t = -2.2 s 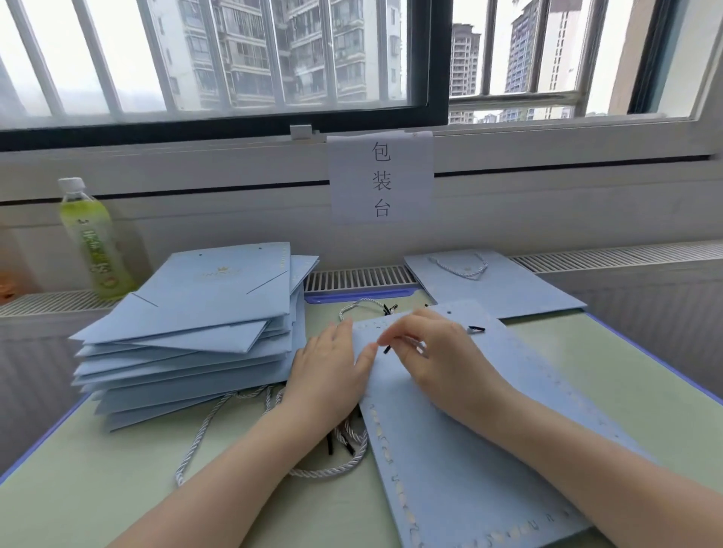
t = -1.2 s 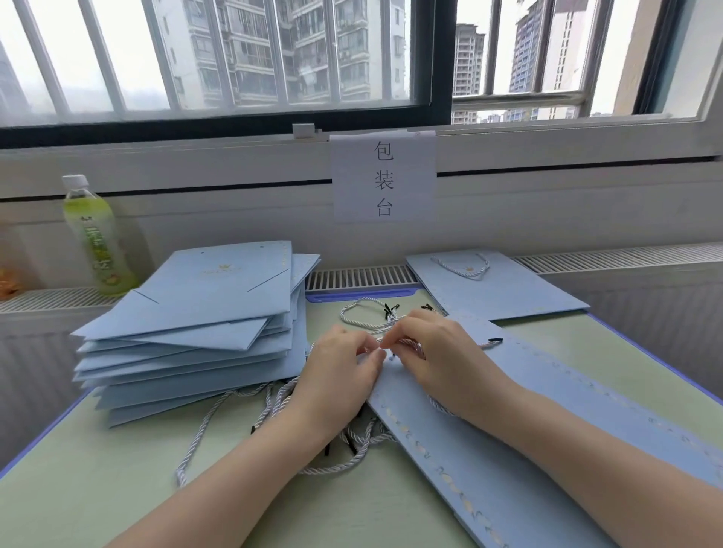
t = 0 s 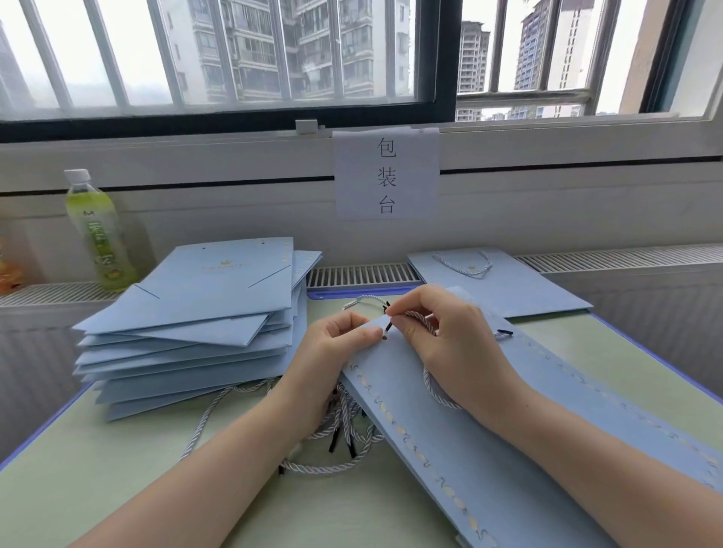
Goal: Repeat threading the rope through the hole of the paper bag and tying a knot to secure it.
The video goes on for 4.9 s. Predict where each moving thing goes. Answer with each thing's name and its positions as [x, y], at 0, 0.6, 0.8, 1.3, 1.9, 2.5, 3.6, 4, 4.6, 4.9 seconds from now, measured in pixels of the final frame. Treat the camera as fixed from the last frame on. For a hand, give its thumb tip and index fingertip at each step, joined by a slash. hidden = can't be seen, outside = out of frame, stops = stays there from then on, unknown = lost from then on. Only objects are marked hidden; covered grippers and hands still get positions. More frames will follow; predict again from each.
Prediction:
light blue paper gift bag: [508, 412] [507, 410] [505, 408] [507, 413] [506, 412] [508, 420] [512, 441] stops
silver twisted rope with black tips: [436, 395] [445, 408] [502, 344] [450, 413] [420, 340] [433, 286] [424, 355] [380, 373] [404, 339] [391, 373]
left hand: [385, 335]/[383, 343] [373, 324]/[363, 339] [377, 322]/[359, 344] [377, 307]/[372, 348] [370, 308]/[370, 349] [367, 314]/[356, 348] [404, 299]/[406, 312] [380, 303]/[389, 320] [410, 313]/[403, 350] [412, 323]/[412, 336]
right hand: [394, 314]/[387, 310] [389, 328]/[383, 332] [385, 336]/[379, 339] [382, 328]/[373, 320] [388, 334]/[388, 334] [441, 270]/[428, 268] [418, 299]/[408, 298] [409, 304]/[404, 308] [426, 283]/[423, 302] [395, 309]/[383, 344]

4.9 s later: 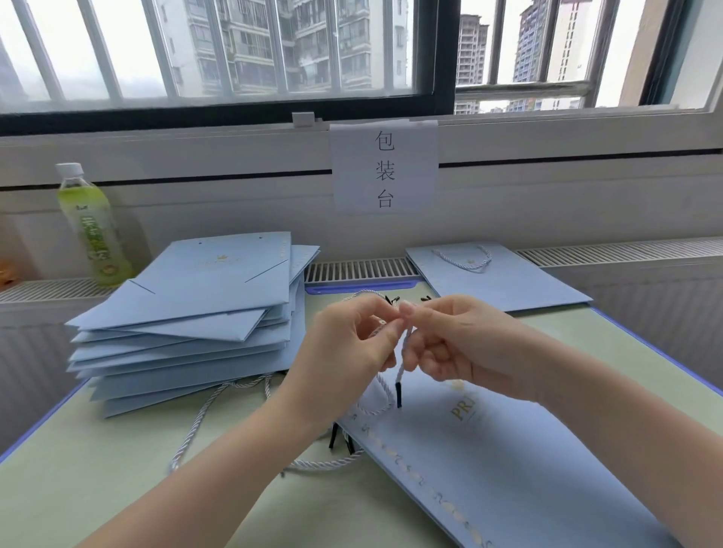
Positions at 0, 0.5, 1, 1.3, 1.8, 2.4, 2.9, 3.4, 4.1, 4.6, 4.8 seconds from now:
light blue paper gift bag: [512, 435] [512, 435] [500, 446] [492, 456] [489, 454] [488, 456] [487, 451] [492, 444] [476, 412] [477, 350] [464, 332]
silver twisted rope with black tips: [390, 367] [398, 363] [374, 395] [360, 404] [355, 415] [352, 420] [353, 408] [413, 365] [416, 356] [458, 280] [453, 270]
left hand: [411, 317]/[412, 330] [387, 347]/[396, 329] [377, 322]/[366, 337] [381, 341]/[381, 357] [380, 330]/[384, 352] [374, 340]/[386, 354] [373, 359]/[397, 347] [382, 325]/[389, 352] [359, 293]/[364, 284] [370, 286]/[324, 246] [387, 314]/[401, 312]
right hand: [395, 302]/[382, 338] [444, 307]/[420, 289] [394, 324]/[384, 329] [380, 347]/[371, 349] [379, 339]/[385, 343] [374, 329]/[391, 342] [381, 324]/[370, 328] [427, 270]/[412, 267] [435, 287]/[435, 307] [537, 248]/[512, 250] [545, 238]/[518, 238]

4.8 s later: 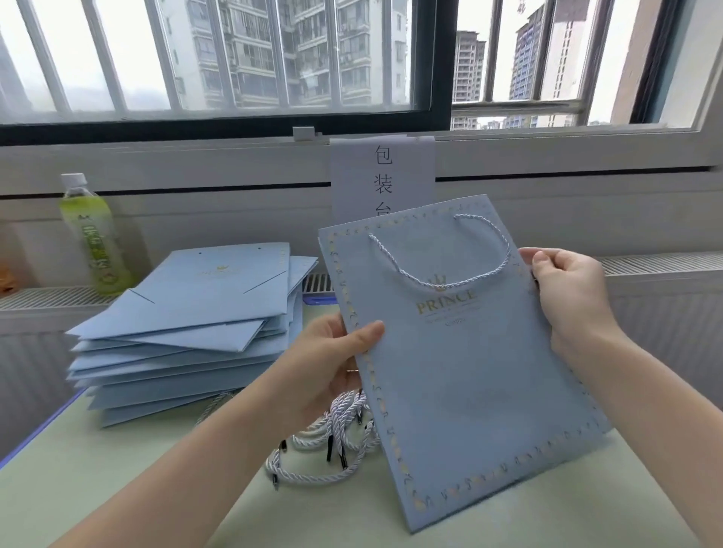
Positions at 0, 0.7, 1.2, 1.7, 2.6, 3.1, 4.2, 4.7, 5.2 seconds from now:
light blue paper gift bag: [458, 345] [350, 272] [485, 262] [490, 285] [483, 287] stops
silver twisted rope with black tips: [445, 286] [324, 243] [468, 240] [468, 269] [461, 272] stops
light blue paper gift bag: [200, 287] [200, 287] [200, 287] [200, 287] [186, 291] [183, 294] [422, 265] [482, 225] [463, 177]
silver twisted rope with black tips: hidden hidden hidden hidden [401, 372] [462, 335] hidden hidden hidden
left hand: [382, 326]/[396, 324] [286, 278]/[296, 270] [330, 308]/[349, 292] [309, 319]/[324, 303] [270, 326]/[265, 313] [297, 305]/[275, 309] [346, 283]/[333, 269] [434, 360]/[425, 289] [467, 362]/[467, 287]
right hand: [537, 253]/[510, 253] [406, 319]/[391, 325] [506, 294]/[506, 298] [498, 322]/[502, 314] [382, 367]/[383, 364] [425, 280]/[410, 282] [499, 231]/[475, 245] unknown

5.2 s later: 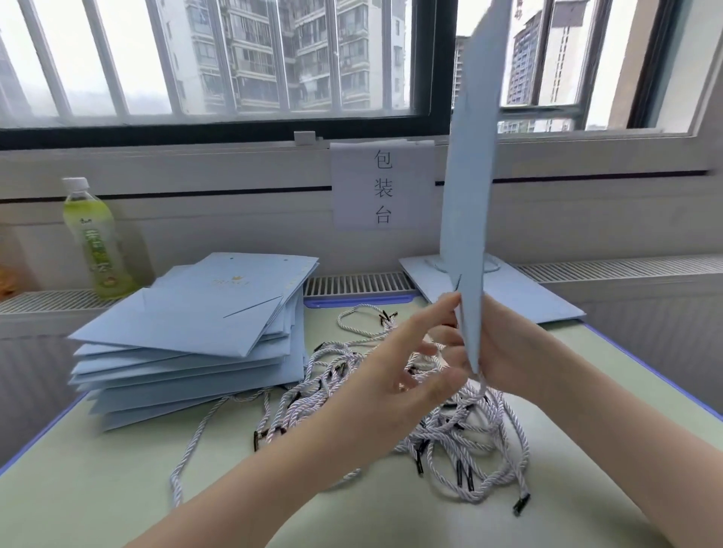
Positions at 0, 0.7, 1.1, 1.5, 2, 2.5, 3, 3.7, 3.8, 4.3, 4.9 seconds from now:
light blue paper gift bag: [472, 186] [468, 365] [438, 448] [475, 474] [467, 474] [458, 481] [451, 488] [451, 486] [450, 486] [459, 479] [461, 478]
silver twisted rope with black tips: hidden hidden [536, 276] [409, 324] [423, 347] [412, 363] [407, 364] [488, 372] [491, 376] [411, 355] [421, 354]
left hand: [470, 365]/[470, 291] [273, 252]/[328, 262] [322, 303]/[321, 307] [371, 334]/[372, 334] [360, 329]/[375, 329] [349, 300]/[336, 351] [342, 292]/[321, 346] [342, 286]/[314, 332] [342, 288]/[314, 331] [369, 317]/[348, 340] [375, 307]/[346, 347]
right hand: [456, 264]/[442, 306] [513, 250]/[520, 274] [536, 237]/[520, 236] [400, 316]/[393, 323] [383, 339]/[377, 339] [366, 355]/[359, 353] [367, 356]/[356, 355] [368, 347]/[362, 356] [373, 343]/[365, 350] [369, 345]/[367, 343] [372, 347]/[379, 347]

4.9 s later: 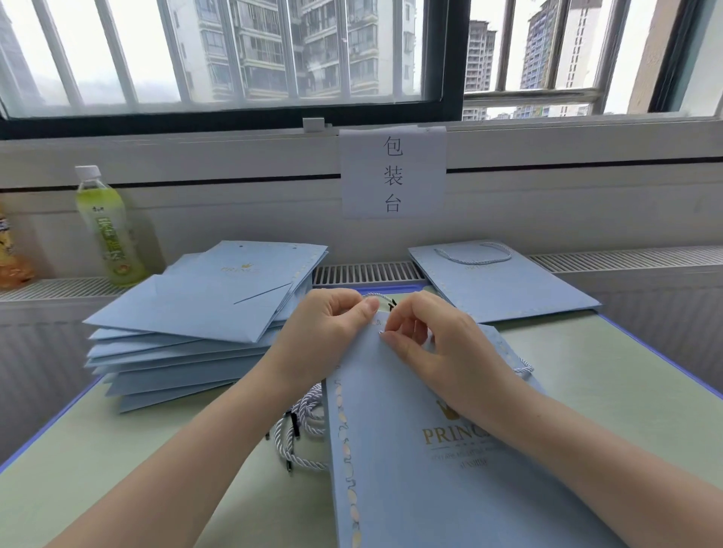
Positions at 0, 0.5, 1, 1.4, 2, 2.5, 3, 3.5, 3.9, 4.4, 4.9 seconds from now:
light blue paper gift bag: [472, 466] [470, 472] [465, 476] [465, 476] [465, 476] [448, 485] [442, 496] [435, 495] [431, 496] stops
silver twisted rope with black tips: [432, 341] [399, 314] [398, 310] [397, 288] [439, 333] [422, 368] [409, 387] [399, 380] [388, 381] [379, 387] [375, 386]
left hand: [386, 294]/[356, 334] [374, 312]/[341, 338] [404, 266]/[413, 302] [363, 279]/[380, 311] [408, 338]/[415, 373] [368, 330]/[366, 334] [404, 354]/[387, 356] [389, 337]/[386, 360] [389, 338]/[386, 356] [391, 358]/[394, 365] [381, 361]/[391, 365]
right hand: [383, 334]/[389, 334] [408, 294]/[414, 310] [414, 287]/[415, 323] [442, 274]/[424, 284] [487, 259]/[473, 266] [434, 294]/[451, 325] [406, 343]/[429, 360] [399, 331]/[427, 358] [391, 335]/[426, 352] [377, 345]/[402, 349] [371, 357]/[390, 358]

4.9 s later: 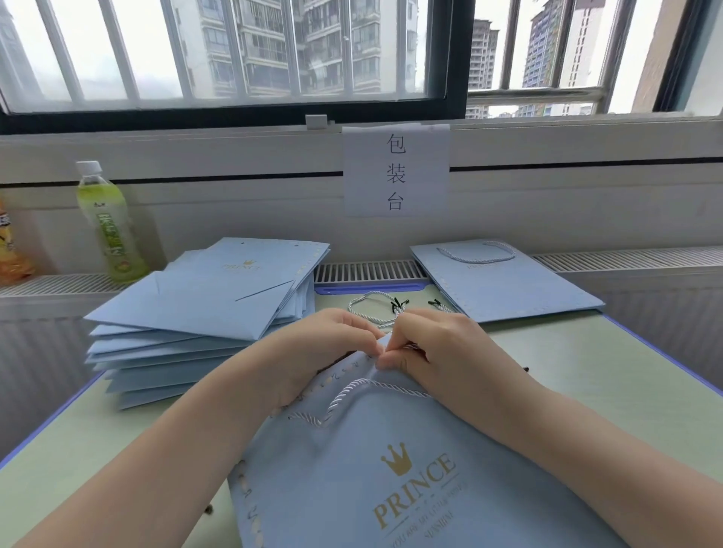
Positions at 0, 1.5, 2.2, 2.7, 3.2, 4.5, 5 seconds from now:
light blue paper gift bag: [432, 497] [432, 499] [494, 457] [494, 459] [493, 461] [444, 343] hidden
silver twisted rope with black tips: [378, 384] [405, 383] [471, 321] [471, 396] [463, 434] [386, 308] hidden
left hand: [384, 359]/[394, 363] [406, 337]/[376, 355] [434, 363]/[439, 320] [453, 379]/[420, 404] [409, 326]/[392, 337] [288, 246]/[294, 238] [372, 293]/[360, 269]
right hand: [374, 355]/[394, 355] [421, 280]/[416, 285] [506, 259]/[496, 248] [443, 311]/[448, 315] [448, 326]/[461, 321] unknown

